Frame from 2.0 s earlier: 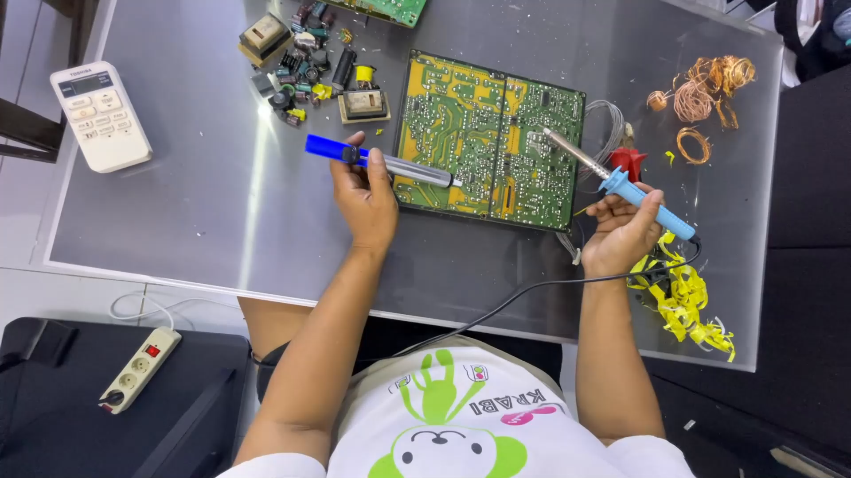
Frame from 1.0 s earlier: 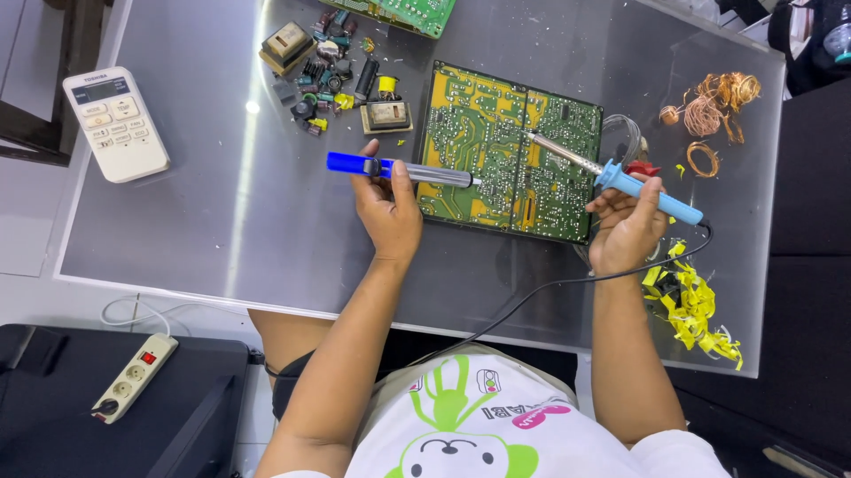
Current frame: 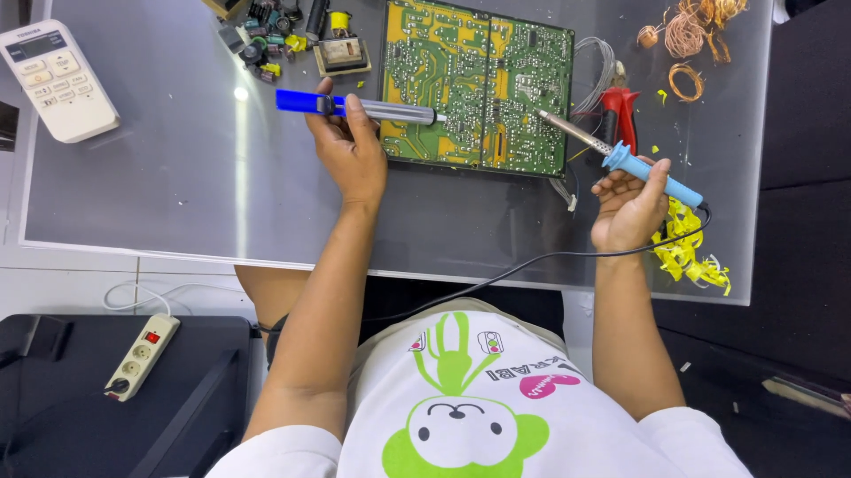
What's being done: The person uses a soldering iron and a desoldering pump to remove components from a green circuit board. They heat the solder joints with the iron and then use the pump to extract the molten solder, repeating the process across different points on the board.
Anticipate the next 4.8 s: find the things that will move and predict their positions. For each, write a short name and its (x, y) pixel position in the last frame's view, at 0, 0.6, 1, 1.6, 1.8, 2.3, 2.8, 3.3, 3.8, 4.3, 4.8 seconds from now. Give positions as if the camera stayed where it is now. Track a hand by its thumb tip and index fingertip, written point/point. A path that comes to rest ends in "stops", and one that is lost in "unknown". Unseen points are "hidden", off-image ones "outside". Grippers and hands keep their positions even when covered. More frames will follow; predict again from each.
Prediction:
blue and silver desoldering pump: (360, 109) (359, 109) (382, 91) (499, 80) (509, 81) (548, 81) (397, 72) (384, 81) (408, 84) (443, 96) (485, 96)
light blue soldering iron: (620, 157) (615, 177) stops
left hand: (348, 101)/(330, 83) (345, 102)/(329, 83) (380, 85)/(374, 59) (510, 68)/(504, 36) (523, 72)/(518, 40) (570, 87)/(571, 48) (358, 34)/(377, 4) (363, 58)/(337, 15) (421, 77)/(396, 32) (457, 90)/(438, 46) (504, 101)/(507, 55)
right hand: (667, 163)/(634, 161) (662, 183)/(630, 179) (656, 187)/(627, 180) (656, 191)/(631, 182) (656, 191)/(631, 184) (655, 191)/(630, 183) (657, 190)/(631, 182) (660, 189)/(632, 183) (654, 189)/(631, 184) stops

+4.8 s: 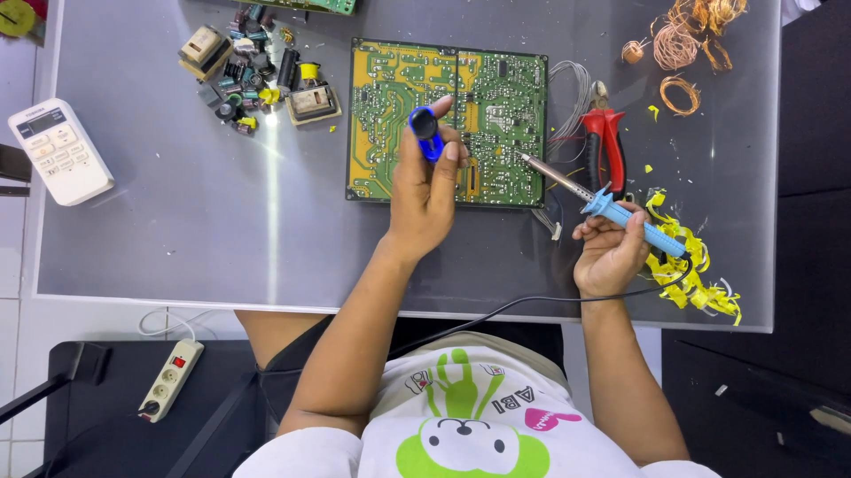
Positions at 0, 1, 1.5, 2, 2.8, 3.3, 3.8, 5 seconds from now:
blue and silver desoldering pump: (431, 143) (301, 149) (324, 132) (316, 139) (372, 137) (411, 137) (447, 128) (304, 61)
left hand: (451, 146)/(448, 102) (273, 145)/(281, 112) (340, 129)/(315, 94) (316, 135)/(315, 109) (353, 121)/(369, 97) (405, 128)/(425, 101) (461, 140)/(461, 102) (294, 36)/(304, 14)

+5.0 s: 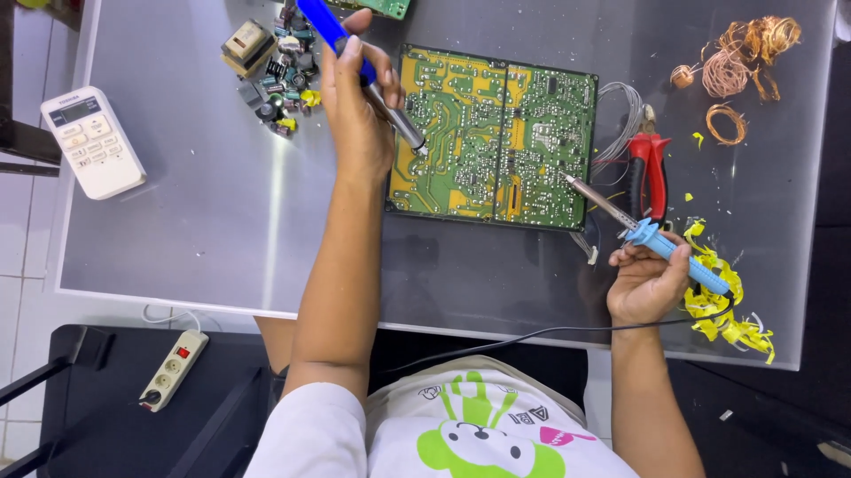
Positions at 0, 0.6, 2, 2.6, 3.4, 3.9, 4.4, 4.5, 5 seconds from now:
blue and silver desoldering pump: (362, 69) (365, 80) (320, 94) (340, 87) (390, 73) (376, 69) (314, 91) (314, 92) (337, 83)
light blue soldering iron: (644, 232) (646, 233) (626, 190) stops
left hand: (356, 43)/(367, 20) (360, 56)/(373, 31) (235, 70)/(314, 109) (308, 66)/(335, 42) (406, 73)/(409, 38) (376, 63)/(395, 37) (258, 68)/(308, 80) (270, 71)/(294, 47) (305, 75)/(338, 57)
right hand: (685, 248)/(659, 237) (689, 247)/(660, 239) (671, 204)/(633, 196) stops

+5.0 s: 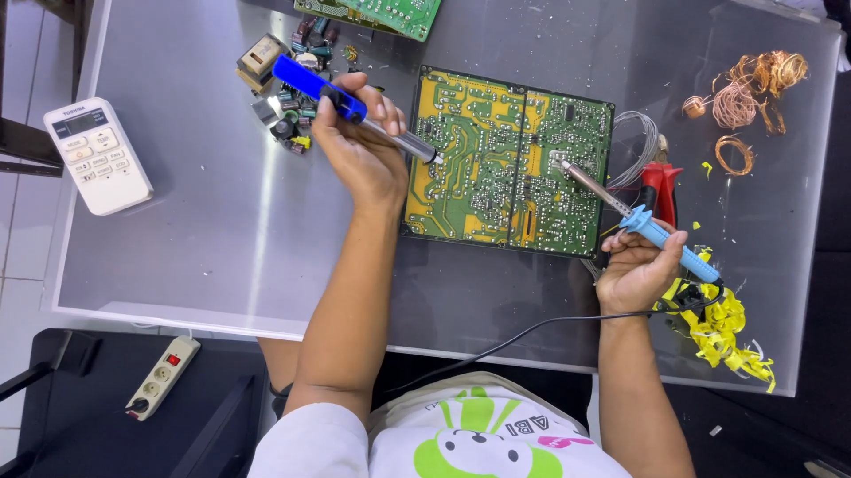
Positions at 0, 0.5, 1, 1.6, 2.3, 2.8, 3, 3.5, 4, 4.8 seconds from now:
blue and silver desoldering pump: (359, 112) (415, 106) (363, 99) (329, 116) (364, 123) (437, 106) (437, 102) (331, 125) (346, 113) (409, 109)
left hand: (327, 102)/(362, 86) (427, 109)/(437, 78) (342, 89)/(374, 68) (284, 92)/(312, 55) (339, 112)/(376, 97) (453, 116)/(452, 82) (453, 113)/(449, 73) (243, 107)/(336, 144) (309, 84)/(327, 54) (424, 103)/(417, 73)

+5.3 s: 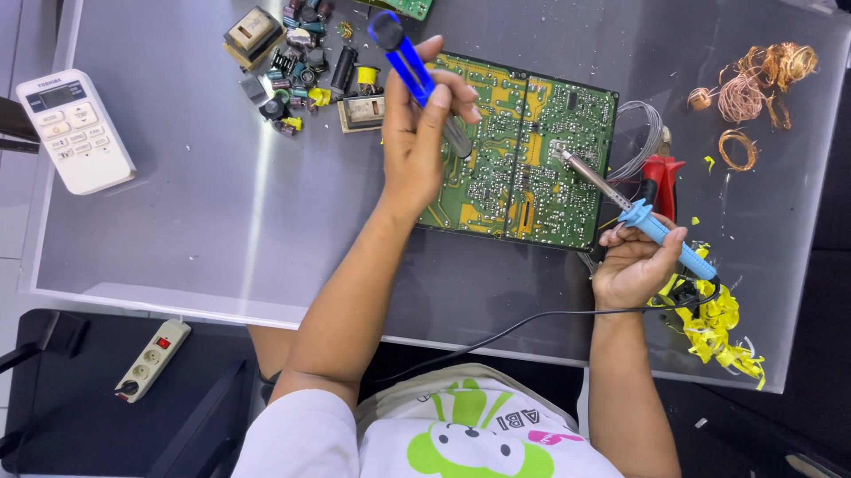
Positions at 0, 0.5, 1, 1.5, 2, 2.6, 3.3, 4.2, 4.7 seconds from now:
blue and silver desoldering pump: (423, 88) (354, 106) (362, 98) (409, 108) (473, 107) (533, 217) (530, 238) (630, 252) (624, 203)
light blue soldering iron: (637, 212) (637, 213) (637, 212) (637, 213) (638, 214) (636, 210) (568, 215) (364, 139) (353, 126)
left hand: (441, 91)/(437, 45) (288, 71)/(362, 128) (329, 76)/(359, 61) (395, 99)/(428, 84) (484, 121)/(490, 76) (559, 202)/(568, 208) (565, 225)/(581, 174) (351, 135)/(376, 101) (343, 119)/(365, 101)
right hand: (684, 232)/(646, 219) (682, 232)/(645, 219) (684, 230)/(645, 219) (682, 232)/(645, 221) (683, 232)/(644, 220) (665, 223)/(659, 211) (554, 264)/(586, 230) (670, 237)/(647, 226) (650, 200)/(622, 166)

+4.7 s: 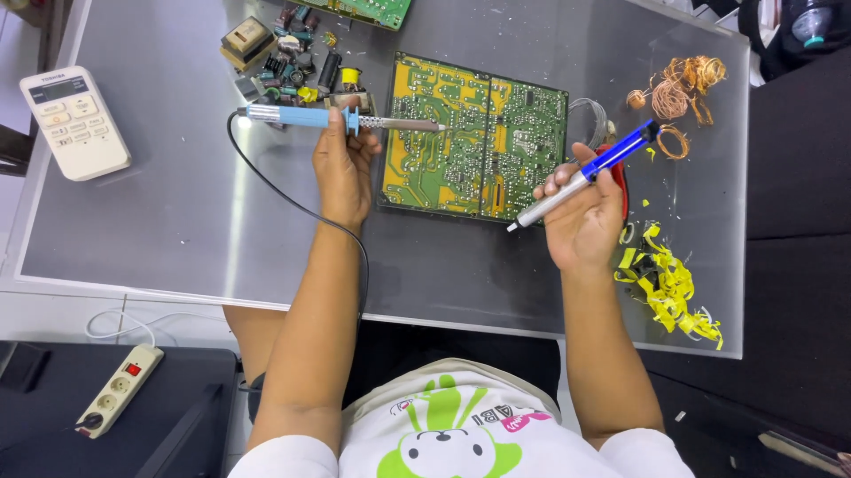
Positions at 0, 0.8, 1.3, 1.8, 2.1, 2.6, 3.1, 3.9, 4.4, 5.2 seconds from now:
blue and silver desoldering pump: (584, 178) (641, 80) (604, 68) (557, 75) (551, 75) (556, 70) (645, 59) (682, 69) (584, 69) (561, 62)
right hand: (605, 171)/(579, 146) (702, 61)/(630, 78) (636, 50)/(594, 51) (586, 53)/(544, 62) (574, 69)/(527, 70) (563, 65)/(545, 46) (695, 59)/(640, 43) (757, 58)/(675, 68) (603, 57)/(571, 66) (559, 66)/(544, 53)

